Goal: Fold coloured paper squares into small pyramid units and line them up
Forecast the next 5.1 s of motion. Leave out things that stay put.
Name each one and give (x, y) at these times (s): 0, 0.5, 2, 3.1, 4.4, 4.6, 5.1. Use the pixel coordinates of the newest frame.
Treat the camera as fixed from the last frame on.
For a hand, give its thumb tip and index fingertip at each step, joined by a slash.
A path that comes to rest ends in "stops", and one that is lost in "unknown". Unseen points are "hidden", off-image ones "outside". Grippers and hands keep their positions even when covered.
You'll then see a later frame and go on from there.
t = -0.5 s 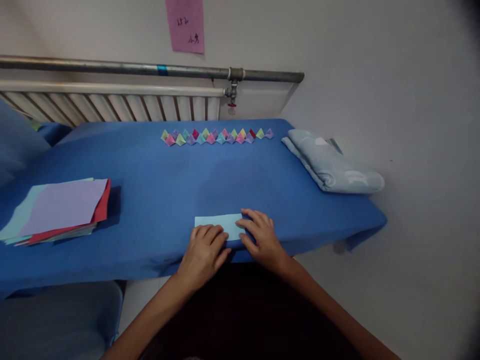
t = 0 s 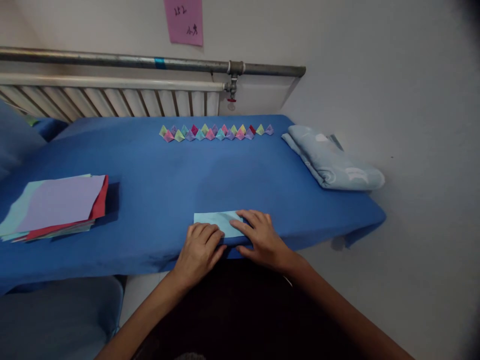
light blue paper sheet: (221, 223) (220, 224) (220, 230) (212, 222) (212, 220) (211, 219) (212, 223)
left hand: (223, 243)/(226, 234) (225, 242)/(225, 233) (222, 242)/(223, 230) (215, 237)/(217, 234) (208, 229)/(211, 222) (210, 236)/(224, 229) (220, 243)/(221, 230)
right hand: (240, 243)/(230, 223) (233, 240)/(224, 213) (230, 234)/(226, 216) (238, 232)/(234, 232) (237, 226)/(239, 229) (239, 227)/(234, 226) (235, 240)/(228, 233)

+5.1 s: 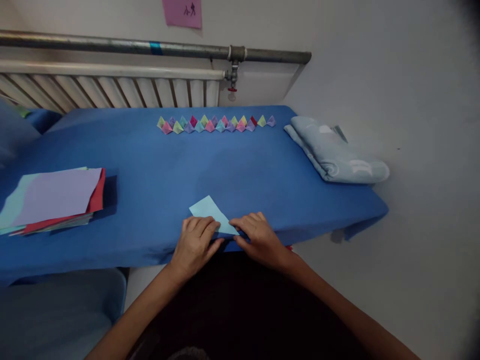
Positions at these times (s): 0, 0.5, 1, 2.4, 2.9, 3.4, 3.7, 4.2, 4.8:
light blue paper sheet: (212, 216) (225, 220) (224, 226) (222, 216) stops
left hand: (221, 236)/(221, 223) (217, 227)/(219, 229) (210, 225)/(220, 224) (216, 227)/(216, 228) (215, 225)/(214, 228) (214, 225)/(213, 228) (210, 225)/(212, 226) (212, 235)/(228, 226) (208, 238)/(215, 230)
right hand: (235, 233)/(228, 226) (233, 225)/(231, 209) (223, 213)/(216, 202) (244, 223)/(243, 229) (242, 225)/(243, 229) (241, 223)/(244, 229) (242, 223)/(245, 227) (245, 223)/(243, 225) (241, 233)/(234, 231)

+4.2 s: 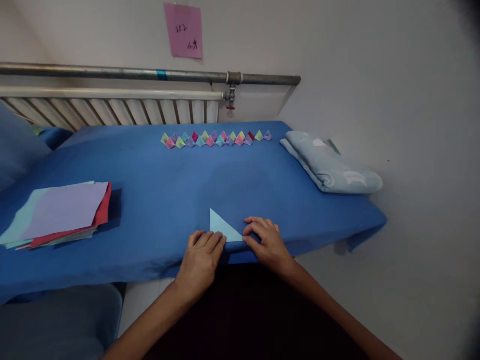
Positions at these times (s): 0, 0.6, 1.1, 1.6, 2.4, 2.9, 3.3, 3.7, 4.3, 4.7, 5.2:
light blue paper sheet: (222, 229) (222, 231) (219, 240) (200, 235) (220, 246) (229, 231) (225, 213) (223, 221) (221, 218) (222, 215) (214, 229)
left hand: (214, 248)/(229, 238) (210, 251)/(217, 242) (215, 245)/(213, 256) (195, 239)/(198, 249) (205, 246)/(208, 258) (218, 226)/(217, 228) (229, 220)/(218, 205) (217, 218)/(216, 204) (212, 216)/(213, 210) (211, 215)/(210, 204) (210, 206)/(206, 220)
right hand: (246, 235)/(244, 237) (243, 245)/(235, 243) (244, 252)/(237, 254) (245, 230)/(238, 230) (227, 237)/(214, 213) (221, 226)/(221, 216) (227, 214)/(223, 215) (226, 210)/(218, 208) (231, 210)/(219, 206) (235, 212)/(223, 209) (233, 211)/(223, 205)

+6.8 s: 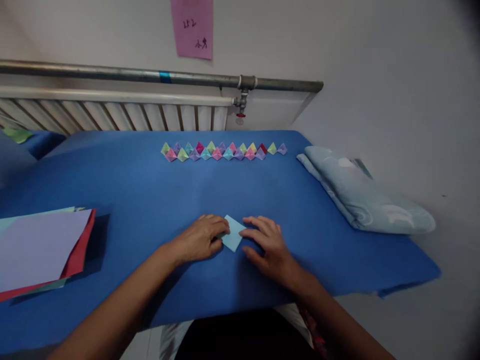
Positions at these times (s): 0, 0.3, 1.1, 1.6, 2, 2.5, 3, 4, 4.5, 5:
left hand: (220, 240)/(231, 235) (225, 243)/(229, 234) (221, 237)/(224, 239) (220, 232)/(218, 236) (218, 227)/(216, 232) (218, 227)/(216, 231) (221, 232)/(233, 228) (222, 239)/(226, 236) (224, 235)/(225, 237) (223, 230)/(224, 232)
right hand: (245, 243)/(239, 234) (239, 242)/(234, 232) (241, 233)/(234, 232) (241, 227)/(240, 230) (241, 225)/(242, 230) (241, 223)/(244, 230) (240, 224)/(244, 226) (244, 228)/(233, 230) (242, 229)/(233, 232) (231, 234)/(229, 234)

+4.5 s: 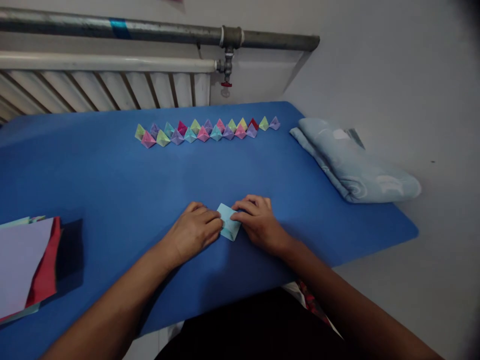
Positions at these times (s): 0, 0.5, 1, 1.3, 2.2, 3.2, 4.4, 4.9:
light blue paper sheet: (229, 222) (225, 222) (224, 222) (224, 222) (223, 222) (228, 223) (235, 218) (241, 227)
left hand: (221, 227)/(221, 227) (219, 222)/(220, 222) (216, 219)/(213, 223) (215, 217)/(213, 222) (216, 217)/(218, 216) (220, 215)/(229, 209) (239, 227)/(226, 234) (241, 229)/(235, 228)
right hand: (240, 217)/(229, 220) (228, 223)/(225, 223) (227, 217)/(227, 221) (226, 216)/(228, 220) (226, 214)/(228, 218) (251, 203)/(251, 203) (245, 222)/(239, 214) (242, 226)/(239, 228)

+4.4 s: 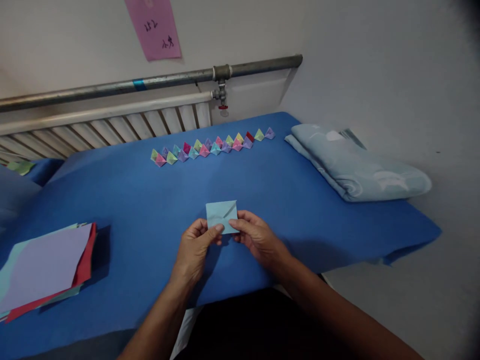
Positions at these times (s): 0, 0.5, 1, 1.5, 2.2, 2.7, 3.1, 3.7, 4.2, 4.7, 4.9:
light blue paper sheet: (222, 217) (228, 225) (226, 232) (224, 215) (226, 229) (227, 222) stops
left hand: (224, 224)/(216, 231) (225, 225)/(223, 226) (222, 228)/(221, 234) (215, 212)/(219, 214) (217, 234)/(221, 228) (218, 227)/(218, 229) (218, 224)/(216, 229) (219, 225)/(214, 228) (221, 227)/(228, 224) (220, 225)/(227, 222) (219, 224)/(226, 222)
right hand: (229, 219)/(229, 215) (229, 225)/(228, 227) (228, 227)/(233, 235) (228, 212)/(226, 213) (238, 232)/(234, 230) (239, 224)/(240, 228) (239, 223)/(242, 226) (238, 221)/(242, 226) (238, 222)/(242, 226) (235, 228)/(225, 225) (235, 228)/(223, 223)

